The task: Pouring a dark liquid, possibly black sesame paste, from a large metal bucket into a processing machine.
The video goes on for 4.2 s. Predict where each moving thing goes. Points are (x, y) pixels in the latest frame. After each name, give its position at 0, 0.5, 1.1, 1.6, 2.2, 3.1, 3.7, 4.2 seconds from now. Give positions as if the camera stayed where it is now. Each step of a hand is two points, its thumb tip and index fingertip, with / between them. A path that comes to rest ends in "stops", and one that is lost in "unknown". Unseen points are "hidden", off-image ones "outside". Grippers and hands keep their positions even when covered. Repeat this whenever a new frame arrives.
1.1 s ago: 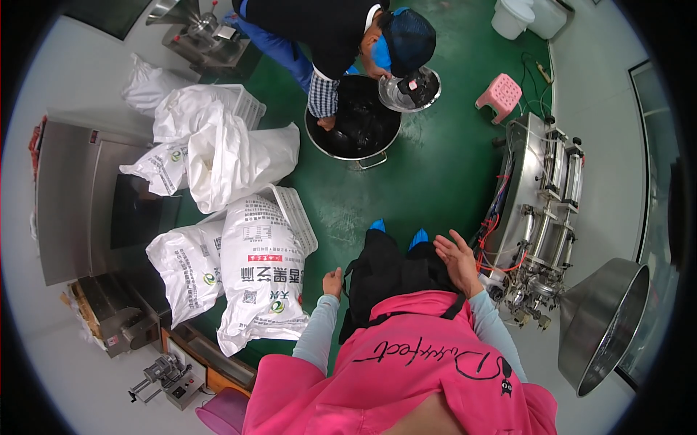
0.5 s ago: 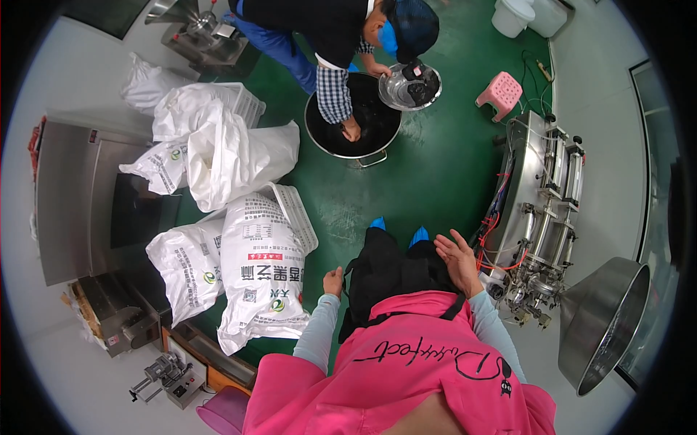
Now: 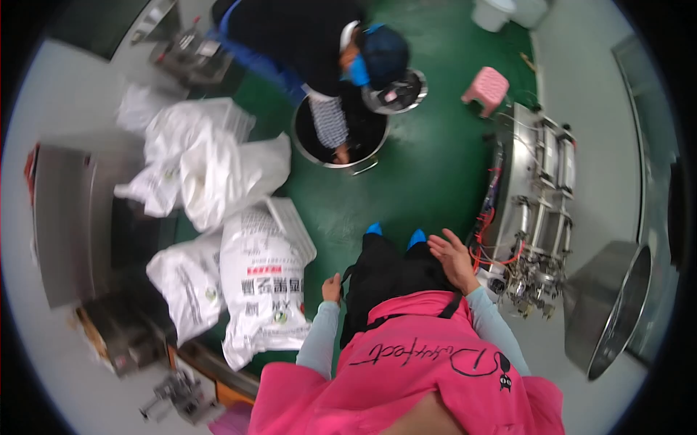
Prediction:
left hand: (335, 274)/(336, 280) (343, 221)/(344, 212) (328, 255)/(330, 262) (331, 289)/(334, 295) (331, 278)/(332, 281) (328, 274)/(331, 274) (322, 264)/(319, 267) (320, 247)/(317, 256)
right hand: (439, 247)/(442, 229) (421, 236)/(425, 221) (468, 248)/(472, 236) (463, 249)/(470, 239) (462, 256)/(470, 245) (457, 257)/(465, 244) (445, 252)/(456, 241) (444, 256)/(455, 244)

